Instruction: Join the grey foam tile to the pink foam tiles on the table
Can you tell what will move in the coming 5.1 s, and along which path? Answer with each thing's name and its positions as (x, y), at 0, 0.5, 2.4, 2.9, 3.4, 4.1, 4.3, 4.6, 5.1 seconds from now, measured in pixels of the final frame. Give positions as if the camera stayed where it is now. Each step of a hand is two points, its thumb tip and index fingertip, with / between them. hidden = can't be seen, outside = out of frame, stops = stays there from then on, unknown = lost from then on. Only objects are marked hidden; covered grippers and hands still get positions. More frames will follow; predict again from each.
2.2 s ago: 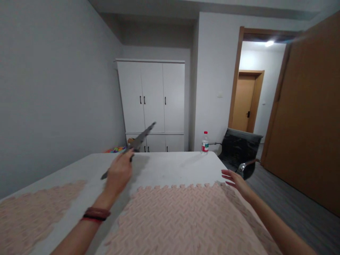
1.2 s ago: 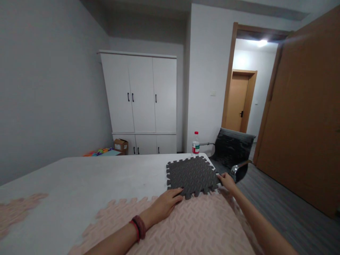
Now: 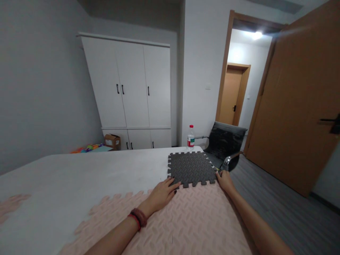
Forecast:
pink foam tile: (8, 207) (8, 207) hidden outside (136, 180) (133, 177) (134, 176) (135, 176) (136, 172)
right hand: (217, 174)/(219, 177) (217, 174)/(219, 175) (200, 182)/(199, 177) (187, 173)/(186, 172) unknown

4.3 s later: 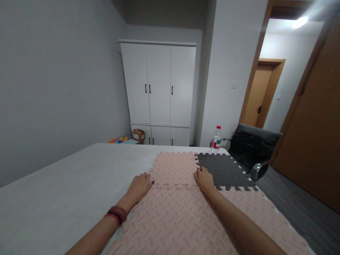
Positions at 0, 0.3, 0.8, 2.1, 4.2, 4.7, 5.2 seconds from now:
grey foam tile: (222, 169) (222, 169) (222, 169) (222, 169) (222, 169) (214, 153) (207, 150)
pink foam tile: (254, 217) (254, 217) (254, 217) (254, 217) (261, 242) (257, 226) (249, 221)
left hand: (153, 181)/(150, 179) (153, 181)/(157, 174) (182, 183)/(183, 174) (184, 186)/(183, 172) unknown
right hand: (196, 172)/(198, 173) (194, 174)/(197, 172) (195, 171)/(197, 171) (189, 163)/(192, 158) outside outside outside

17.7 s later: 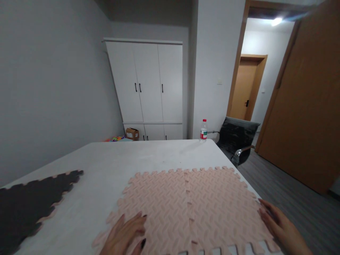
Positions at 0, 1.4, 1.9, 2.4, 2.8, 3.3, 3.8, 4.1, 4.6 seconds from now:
grey foam tile: (29, 204) (29, 204) (54, 170) (73, 145) (170, 126) (201, 154) stops
pink foam tile: (224, 203) (219, 191) stops
right hand: (264, 211)/(262, 202) (175, 186)/(179, 176) (213, 181)/(210, 175) (215, 164)/(211, 163) (229, 153)/(222, 156) (227, 156)/(227, 158) (226, 158)/(228, 159) (225, 160)/(227, 161) (224, 160)/(227, 161)

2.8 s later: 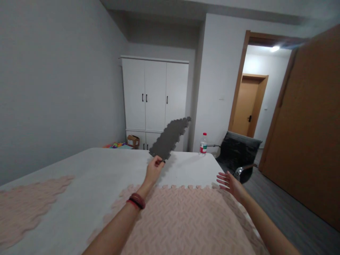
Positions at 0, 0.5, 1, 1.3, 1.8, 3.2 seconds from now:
grey foam tile: (169, 138) (199, 169) (201, 171) stops
left hand: (164, 162)/(162, 163) (181, 181)/(181, 180) (183, 184)/(183, 184) (184, 182)/(184, 183) (187, 181)/(183, 179) (204, 197)/(202, 186)
right hand: (226, 172)/(220, 174) (225, 175)/(226, 177) (225, 176)/(226, 178) (223, 179)/(226, 180) (223, 179)/(226, 180) (207, 182)/(215, 175)

